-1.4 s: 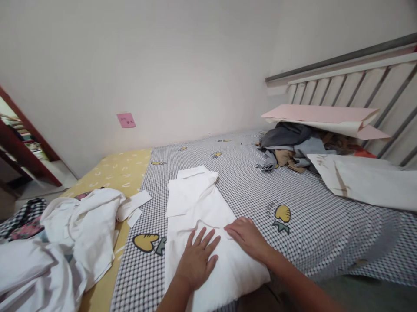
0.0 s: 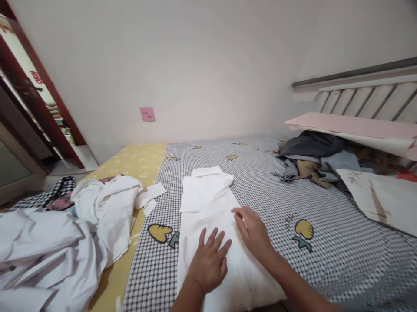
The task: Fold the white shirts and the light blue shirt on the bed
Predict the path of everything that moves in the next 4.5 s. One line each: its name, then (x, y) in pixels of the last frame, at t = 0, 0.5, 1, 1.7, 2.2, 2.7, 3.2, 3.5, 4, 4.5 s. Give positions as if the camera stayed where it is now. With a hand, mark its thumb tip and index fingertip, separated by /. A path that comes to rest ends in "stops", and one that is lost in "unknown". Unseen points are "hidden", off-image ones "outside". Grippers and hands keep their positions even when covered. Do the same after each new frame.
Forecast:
white collared shirt: (220, 236) (220, 236) (220, 236) (220, 236) (220, 236) (215, 204) (215, 217) stops
left hand: (225, 258)/(233, 241) (222, 251)/(226, 236) (199, 225)/(199, 214) (190, 224)/(195, 216) (189, 225)/(194, 215) (187, 220)/(192, 212) stops
right hand: (236, 215)/(229, 210) (225, 240)/(220, 226) (224, 239)/(220, 225) (224, 235)/(225, 221) (241, 193)/(235, 189) (224, 170)/(226, 173) (229, 179)/(231, 181) (229, 190)/(233, 194) (234, 184)/(232, 181) (218, 185)/(219, 179)

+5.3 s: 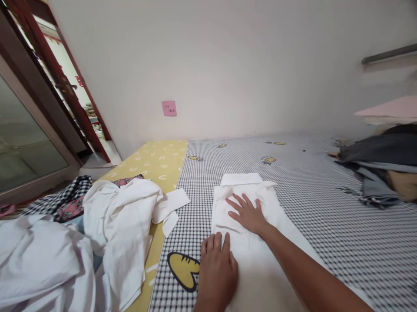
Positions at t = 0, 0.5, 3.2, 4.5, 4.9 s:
white collared shirt: (254, 244) (254, 244) (269, 274) (280, 277) (277, 275)
left hand: (230, 253)/(229, 234) (215, 246)/(213, 227) (241, 252)/(242, 259) (250, 294)/(229, 263) (218, 311)/(194, 266)
right hand: (231, 212)/(228, 200) (342, 300)/(310, 259) (327, 241)/(305, 241) (255, 255)/(250, 234) (254, 253)/(250, 232)

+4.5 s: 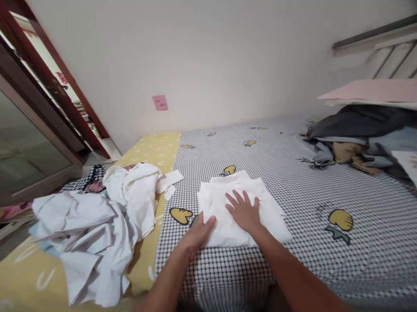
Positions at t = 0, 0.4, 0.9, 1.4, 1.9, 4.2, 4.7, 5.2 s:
white collared shirt: (240, 211) (238, 209) (238, 209) (238, 209) (238, 209) (252, 236) (237, 226) (239, 227)
left hand: (217, 214)/(210, 208) (199, 226)/(185, 207) (220, 209)/(217, 197) (220, 209)/(216, 197) (205, 240)/(201, 223) (222, 209)/(218, 197) (199, 210)/(195, 209) (192, 212)/(184, 205)
right hand: (227, 203)/(226, 193) (227, 203)/(226, 192) (230, 209)/(229, 194) (272, 222)/(272, 207) (271, 242)/(254, 215) (287, 249)/(268, 238) (292, 264)/(282, 258) (279, 207)/(277, 209)

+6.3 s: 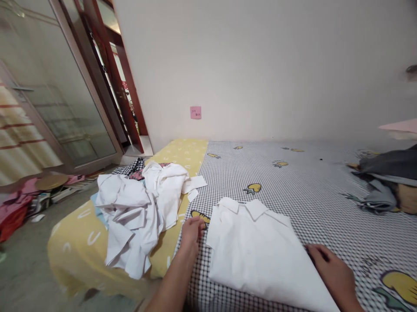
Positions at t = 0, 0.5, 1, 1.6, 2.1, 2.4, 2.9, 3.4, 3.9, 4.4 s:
white collared shirt: (261, 256) (264, 253) (261, 253) (258, 250) (260, 244) (260, 244) (256, 240) (252, 245) stops
left hand: (203, 219)/(203, 218) (226, 231)/(222, 233) (228, 229)/(223, 237) (220, 235)/(218, 237) (238, 224)/(235, 208) (235, 230)/(232, 215) (234, 229)/(233, 215) (234, 231)/(237, 217) (227, 241)/(231, 226) (218, 259)/(219, 240)
right hand: (309, 245)/(307, 249) (308, 244)/(307, 250) (308, 243)/(305, 248) (309, 243)/(304, 247) (309, 242)/(304, 247) (316, 230)/(307, 230) (279, 213)/(279, 216) (280, 219)/(273, 200) (266, 242)/(267, 226) (266, 241)/(267, 226)

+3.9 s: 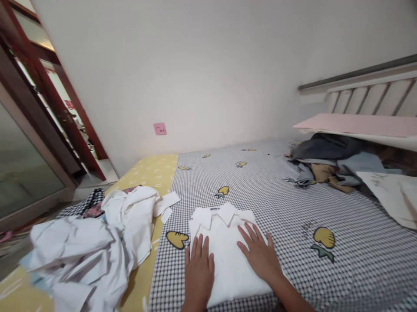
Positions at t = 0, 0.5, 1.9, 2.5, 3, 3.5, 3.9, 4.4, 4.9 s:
white collared shirt: (229, 253) (229, 253) (230, 250) (235, 258) outside outside stops
left hand: (207, 256)/(208, 238) (201, 278)/(199, 257) (196, 219)/(190, 217) (199, 231)/(200, 222) outside outside outside outside/(235, 294) outside
right hand: (241, 242)/(239, 227) (240, 242)/(239, 226) (235, 216)/(235, 209) (250, 228)/(255, 227) outside outside outside (266, 276)/(250, 268) outside

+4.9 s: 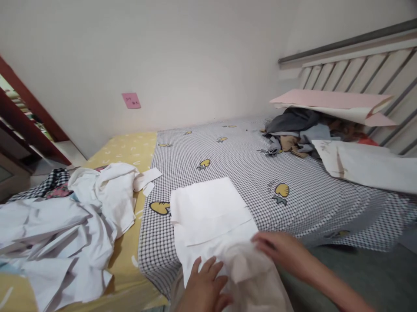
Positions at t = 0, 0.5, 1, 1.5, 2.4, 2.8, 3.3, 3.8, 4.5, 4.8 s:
white collared shirt: (220, 244) (221, 239) (222, 240) (223, 239) (231, 282) (231, 282) (231, 282) (217, 229) (222, 268) (221, 262)
left hand: (229, 299)/(229, 282) (203, 233)/(194, 209) (198, 227)/(196, 212) (190, 213)/(197, 213) (206, 249)/(215, 233) (167, 294)/(177, 273) (193, 311)/(212, 302) (194, 230)/(198, 233) outside/(192, 307) (199, 280)/(205, 271)
right hand: (259, 248)/(249, 244) (227, 200)/(222, 204) (227, 213)/(219, 208) (233, 200)/(227, 201) (229, 245)/(217, 236) (280, 247)/(261, 236) (269, 283)/(253, 288) (241, 220)/(234, 214) (275, 262)/(259, 255) (249, 252)/(250, 257)

